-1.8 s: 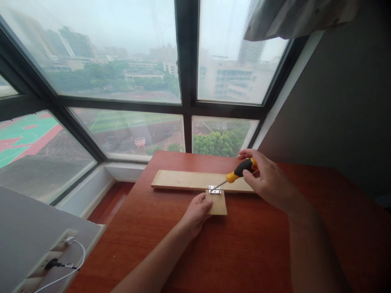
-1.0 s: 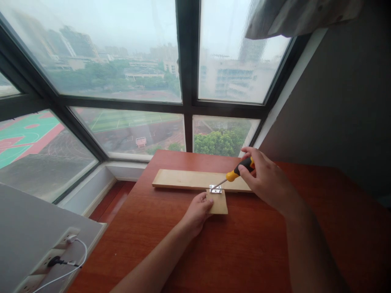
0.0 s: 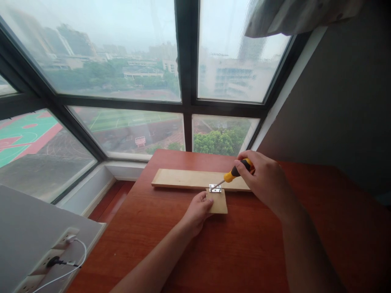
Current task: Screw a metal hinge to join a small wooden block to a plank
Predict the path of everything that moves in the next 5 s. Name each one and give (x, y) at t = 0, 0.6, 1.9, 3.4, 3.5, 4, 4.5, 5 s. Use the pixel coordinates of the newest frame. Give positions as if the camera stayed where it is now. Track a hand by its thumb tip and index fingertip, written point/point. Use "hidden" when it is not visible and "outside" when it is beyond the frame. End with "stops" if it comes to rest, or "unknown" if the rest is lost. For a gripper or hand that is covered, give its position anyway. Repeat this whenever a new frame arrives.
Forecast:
yellow and black screwdriver: (233, 174) (243, 173) (240, 173) (239, 172) (239, 172) (242, 172) (241, 170) (237, 169)
right hand: (238, 162)/(239, 161) (252, 158)/(253, 159) (246, 163)/(244, 164) (244, 166)/(241, 150) (243, 165)/(243, 151) (245, 162)/(249, 148) (245, 160)/(248, 145) (241, 159)/(240, 140)

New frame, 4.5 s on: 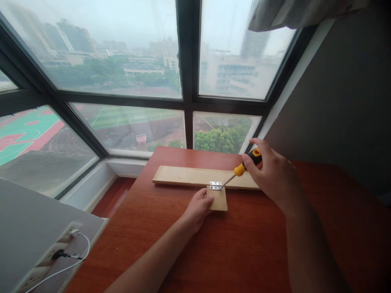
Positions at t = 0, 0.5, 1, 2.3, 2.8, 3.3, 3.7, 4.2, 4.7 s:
right hand: (247, 157)/(250, 142) (242, 156)/(242, 137) (243, 157)/(244, 139) (247, 154)/(248, 149) (245, 159)/(247, 148) (244, 163)/(243, 147) stops

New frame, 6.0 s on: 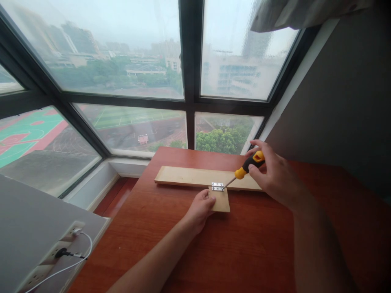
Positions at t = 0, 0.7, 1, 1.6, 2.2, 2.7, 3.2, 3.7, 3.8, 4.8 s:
right hand: (249, 163)/(249, 143) (247, 160)/(253, 150) (245, 163)/(249, 150) (246, 161)/(250, 147) (242, 165)/(240, 146) (244, 162)/(246, 146) (243, 159)/(246, 148) (243, 159)/(248, 144) (246, 158)/(247, 143) (243, 162)/(244, 146)

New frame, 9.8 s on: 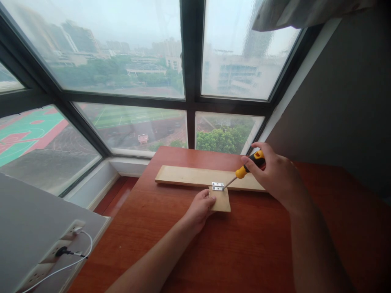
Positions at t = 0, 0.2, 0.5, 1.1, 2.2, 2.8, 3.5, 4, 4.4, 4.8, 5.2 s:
yellow and black screwdriver: (244, 170) (243, 171) (245, 170) (246, 170) (245, 171) (242, 172) (240, 169) (236, 169) stops
right hand: (245, 160)/(252, 147) (247, 162)/(249, 148) (247, 159)/(253, 149) (249, 159)/(251, 149) (252, 159)/(254, 151) (246, 167)/(243, 147) (241, 159)/(246, 145) (238, 165)/(237, 144) (237, 164)/(238, 144) (236, 161)/(240, 143) (237, 163)/(237, 145)

